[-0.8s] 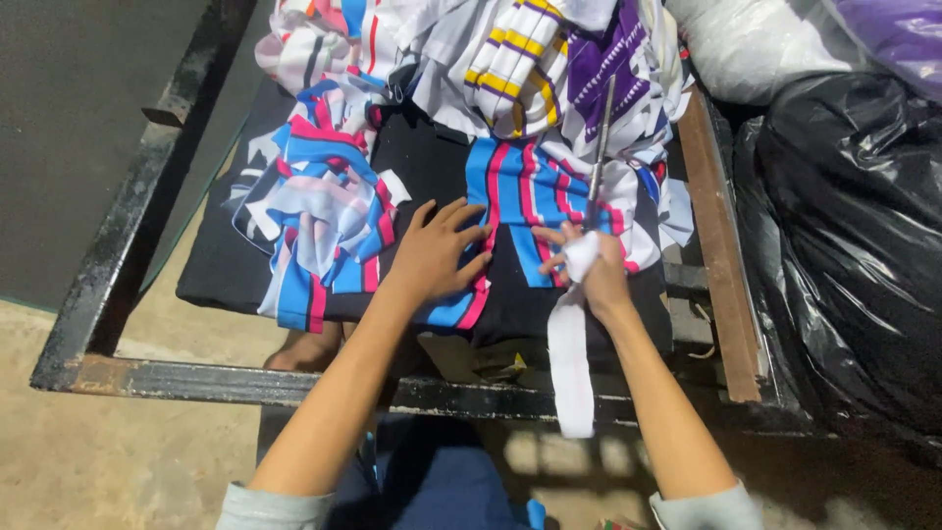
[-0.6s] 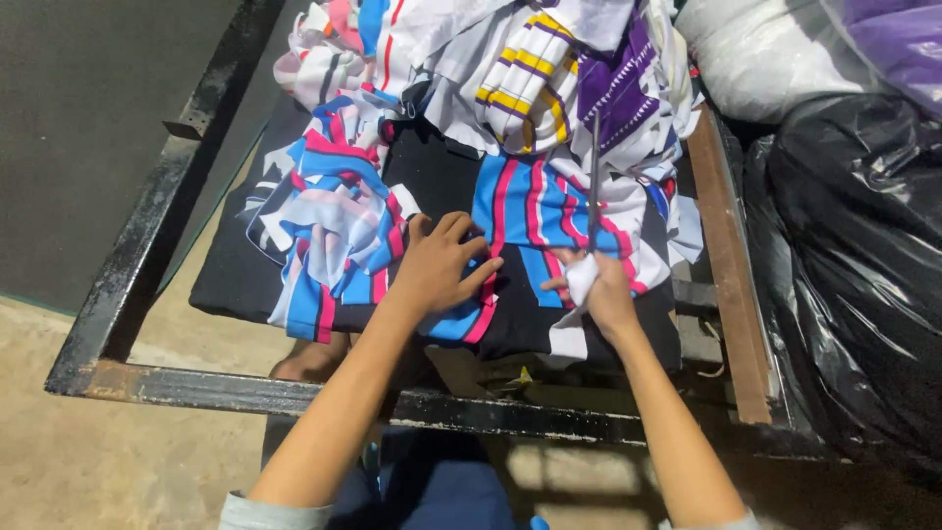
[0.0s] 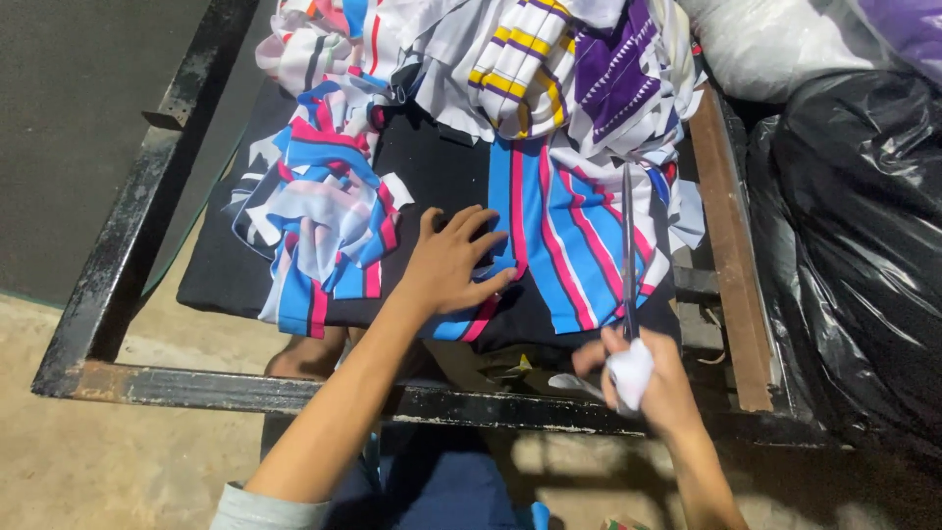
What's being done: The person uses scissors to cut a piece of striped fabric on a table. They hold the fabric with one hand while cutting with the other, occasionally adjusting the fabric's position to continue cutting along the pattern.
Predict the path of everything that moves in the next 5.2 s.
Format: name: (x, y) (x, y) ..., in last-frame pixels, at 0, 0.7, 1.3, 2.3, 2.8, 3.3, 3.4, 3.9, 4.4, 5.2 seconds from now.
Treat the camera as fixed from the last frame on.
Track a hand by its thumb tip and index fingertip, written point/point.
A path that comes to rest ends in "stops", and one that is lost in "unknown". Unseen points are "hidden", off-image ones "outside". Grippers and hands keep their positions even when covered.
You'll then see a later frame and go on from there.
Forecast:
scissors with white cloth-wrapped handle: (630, 302) (557, 349) (546, 348) (542, 335) (542, 336) (541, 330) (540, 331) (537, 324) (534, 324) (528, 308)
left hand: (514, 272)/(503, 238) (510, 274)/(501, 216) stops
right hand: (601, 319)/(598, 370) (560, 379)/(585, 434) (546, 377)/(568, 437) (531, 368)/(543, 443) (535, 369)/(545, 440) (535, 363)/(547, 427) (535, 365)/(545, 435) (521, 347)/(533, 416) (524, 352)/(537, 408) (512, 335)/(521, 379)

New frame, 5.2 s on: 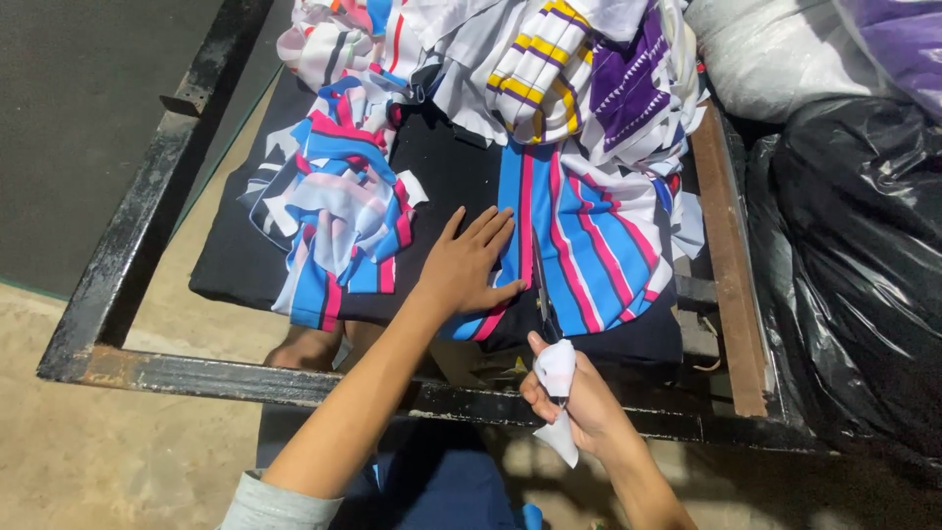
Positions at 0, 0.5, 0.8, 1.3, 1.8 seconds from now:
right hand: (530, 335)/(537, 378) (530, 321)/(528, 342) (522, 309)/(528, 353) (538, 327)/(551, 367) (531, 319)/(550, 362)

